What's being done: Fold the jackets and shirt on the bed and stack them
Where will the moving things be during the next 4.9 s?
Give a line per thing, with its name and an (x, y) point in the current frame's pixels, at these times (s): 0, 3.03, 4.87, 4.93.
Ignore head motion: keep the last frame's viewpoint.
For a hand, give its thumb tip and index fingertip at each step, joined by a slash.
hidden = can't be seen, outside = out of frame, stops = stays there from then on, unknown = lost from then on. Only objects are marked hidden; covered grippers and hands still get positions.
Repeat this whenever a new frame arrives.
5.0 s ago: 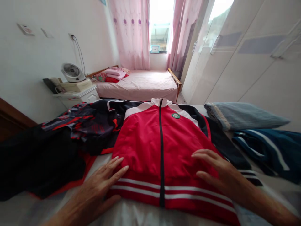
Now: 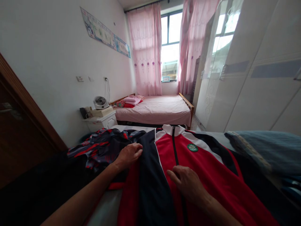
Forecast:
red, navy and white track jacket: (176, 176) (182, 177) (178, 170) (182, 168)
left hand: (143, 150)/(144, 150) (177, 194)/(184, 179) unknown

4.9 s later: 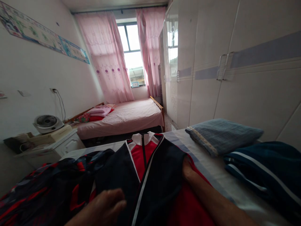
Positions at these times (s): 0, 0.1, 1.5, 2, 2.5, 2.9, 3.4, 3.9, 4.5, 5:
red, navy and white track jacket: (150, 185) (151, 185) (153, 182) (150, 214) outside outside outside (151, 195) (149, 188) (143, 212)

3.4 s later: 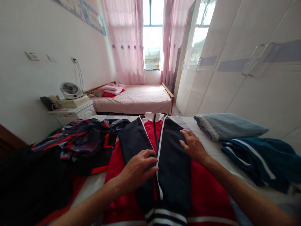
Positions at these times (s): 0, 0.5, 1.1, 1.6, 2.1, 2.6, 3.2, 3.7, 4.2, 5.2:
red, navy and white track jacket: (160, 169) (158, 153) (156, 150) (155, 156) (159, 173) (162, 182) (160, 185) (160, 182) (161, 187) (160, 192)
left hand: (159, 168)/(161, 163) (161, 159)/(164, 149) (163, 159)/(164, 148) (159, 159)/(161, 150) (124, 182)/(130, 174) (134, 175)/(139, 168) (133, 178)/(132, 171) (136, 203)/(133, 205) (141, 210)/(143, 198) (156, 224)/(157, 206)
right hand: (181, 141)/(179, 132) (166, 121)/(167, 117) (156, 119)/(159, 117) (161, 124)/(161, 118) (177, 182)/(168, 172) (184, 171)/(176, 166) (178, 166)/(172, 159) outside/(165, 215) outside/(160, 213) (184, 191)/(177, 182)

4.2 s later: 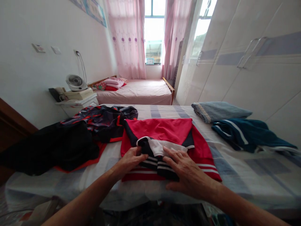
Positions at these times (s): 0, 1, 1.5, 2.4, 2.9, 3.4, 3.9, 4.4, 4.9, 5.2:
red, navy and white track jacket: (164, 144) (163, 143) (164, 146) (166, 146) (165, 148) (164, 151) (165, 146) (164, 144) (188, 143) (189, 142)
left hand: (150, 155)/(151, 152) (161, 158)/(161, 153) (139, 152)/(140, 140) (144, 147)/(145, 147) (156, 129)/(156, 121) (132, 133)/(128, 126) (135, 141)/(135, 141) (142, 132)/(138, 127) (210, 129)/(209, 126) (200, 153)/(204, 143)
right hand: (169, 179)/(163, 159) (179, 141)/(174, 139) (188, 136)/(188, 134) (197, 134)/(193, 129) (164, 124)/(163, 115) (189, 125)/(193, 121) (172, 120)/(174, 113) (162, 142)/(160, 130) (211, 131)/(199, 131) (200, 135)/(195, 129)

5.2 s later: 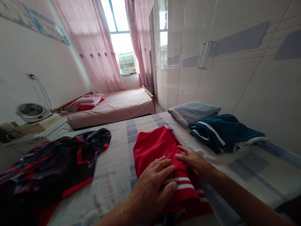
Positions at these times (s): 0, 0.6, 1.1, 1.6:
red, navy and white track jacket: (165, 169) (169, 166) (164, 163) (165, 162)
left hand: (176, 187)/(180, 168) (171, 160)/(179, 158) (143, 134)/(145, 132) (167, 177)/(173, 168)
right hand: (176, 154)/(171, 145) (180, 149)/(180, 138) (167, 179)/(160, 163) (165, 142)/(164, 132)

